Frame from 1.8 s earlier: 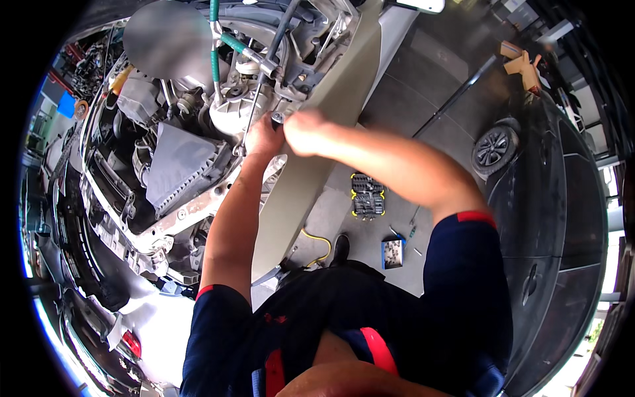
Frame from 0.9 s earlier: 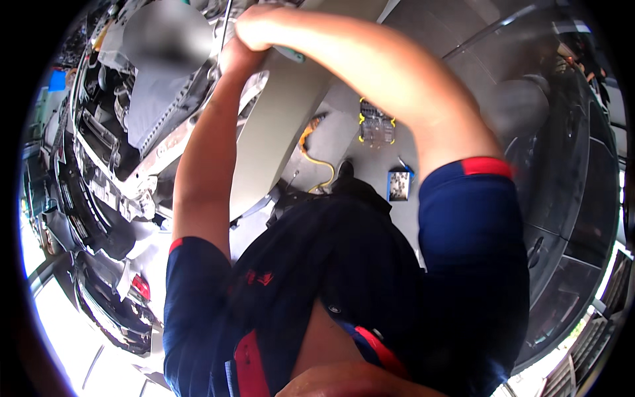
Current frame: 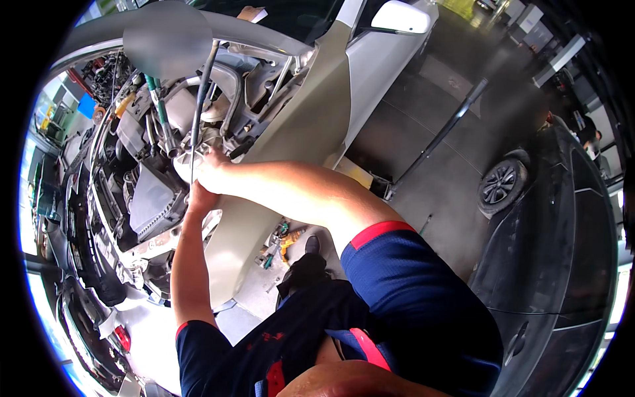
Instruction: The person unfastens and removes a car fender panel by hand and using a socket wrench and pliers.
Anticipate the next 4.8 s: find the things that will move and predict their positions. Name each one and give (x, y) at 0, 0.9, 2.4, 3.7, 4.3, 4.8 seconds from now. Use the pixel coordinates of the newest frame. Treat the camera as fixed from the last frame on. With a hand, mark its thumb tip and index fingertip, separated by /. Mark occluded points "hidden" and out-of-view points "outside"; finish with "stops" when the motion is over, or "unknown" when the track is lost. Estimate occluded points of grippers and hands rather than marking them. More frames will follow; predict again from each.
green-handled ratchet socket wrench: hidden hidden (226, 137) (221, 175) stops
left hand: (219, 181)/(218, 175) (225, 187)/(220, 183) (225, 187)/(223, 179) (230, 182)/(222, 180) stops
right hand: (209, 181)/(212, 176) (225, 185)/(225, 182) (222, 177)/(221, 173) (220, 176)/(219, 165) (221, 178)/(219, 167) (224, 175)/(219, 171)

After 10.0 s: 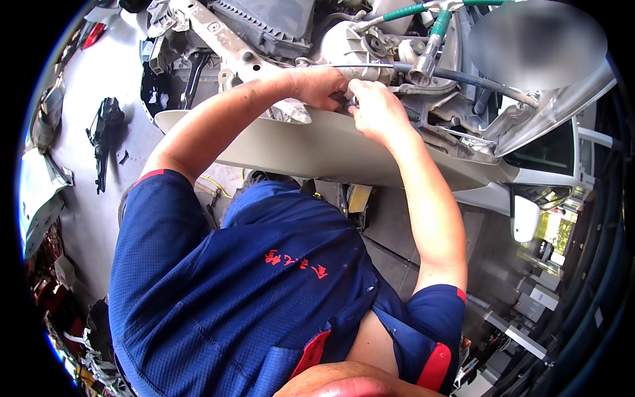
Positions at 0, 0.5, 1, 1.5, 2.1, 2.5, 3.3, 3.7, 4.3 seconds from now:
green-handled ratchet socket wrench: (355, 100) (403, 112) (351, 94) (351, 100) (383, 154) (389, 244) (286, 294) (248, 260) (234, 258)
left hand: (338, 111)/(340, 99) (338, 105)/(352, 92) (341, 107)/(352, 93) (341, 108)/(342, 97) (342, 138)/(344, 133) (370, 190)/(374, 202) (315, 289)/(312, 288) (272, 267)/(265, 262) (276, 227)/(271, 224)
right hand: (353, 105)/(360, 96) (343, 103)/(348, 91) (355, 107)/(358, 99) (351, 106)/(352, 97) (367, 135)/(368, 138) (408, 218)/(406, 221) (302, 286)/(312, 276) (262, 260)/(263, 258) (247, 263)/(247, 265)

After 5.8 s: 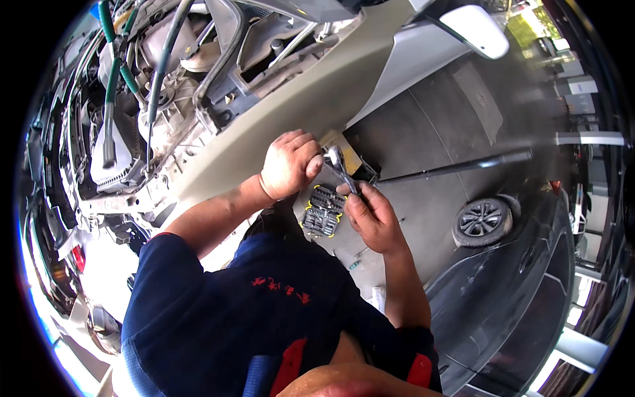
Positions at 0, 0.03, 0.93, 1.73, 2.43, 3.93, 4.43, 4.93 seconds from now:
green-handled ratchet socket wrench: (344, 175) (342, 168) (326, 73) (308, 74) (293, 77) (302, 86) (300, 65) hidden
left hand: (318, 157)/(315, 153) (316, 152)/(314, 147) (282, 78)/(285, 64) (277, 74)/(280, 63) (282, 76)/(293, 59) (289, 77)/(288, 67) (295, 73)/(294, 65) (280, 81)/(280, 67)
right hand: (352, 200)/(341, 198) (351, 193)/(341, 191) (328, 86)/(333, 91) (312, 86)/(322, 83) (282, 98)/(301, 90) (320, 103)/(322, 93) (308, 82)/(318, 74) (298, 72)/(299, 71)

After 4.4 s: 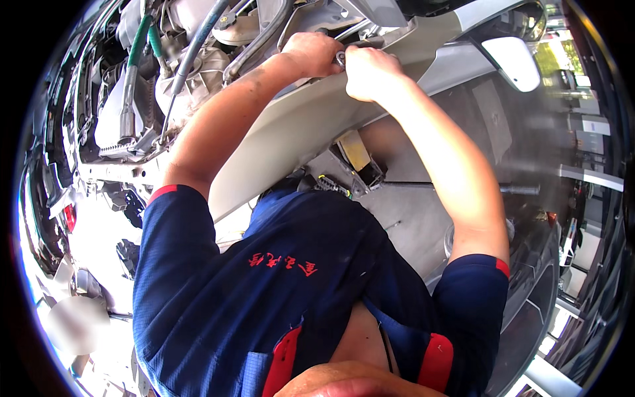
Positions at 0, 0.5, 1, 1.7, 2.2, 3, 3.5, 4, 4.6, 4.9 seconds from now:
green-handled ratchet socket wrench: (342, 60) hidden hidden (346, 92) (349, 92) (353, 93) (342, 95) (338, 94) hidden hidden
left hand: (335, 66)/(334, 57) (319, 72)/(321, 56) (318, 73)/(322, 50) (317, 72)/(319, 52) (321, 71)/(321, 51) (324, 71)/(321, 47) stops
right hand: (348, 79)/(359, 72) (339, 66)/(339, 65) (339, 62)/(340, 58) (338, 66)/(341, 65) (332, 58)/(341, 57) (323, 64)/(336, 66) (333, 68)/(339, 63) stops

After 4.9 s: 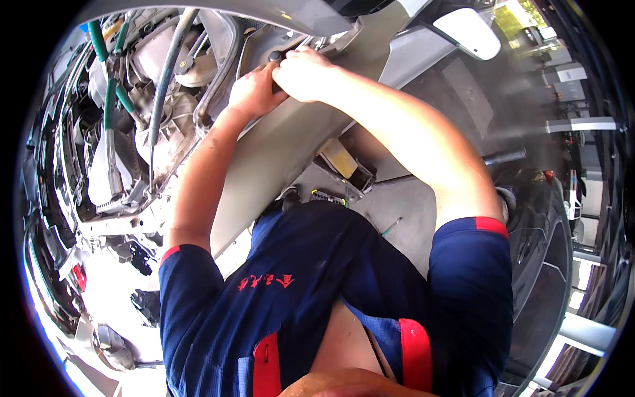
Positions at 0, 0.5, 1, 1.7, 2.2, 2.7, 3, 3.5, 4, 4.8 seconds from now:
green-handled ratchet socket wrench: hidden hidden (344, 75) hidden hidden hidden hidden (298, 77) hidden hidden

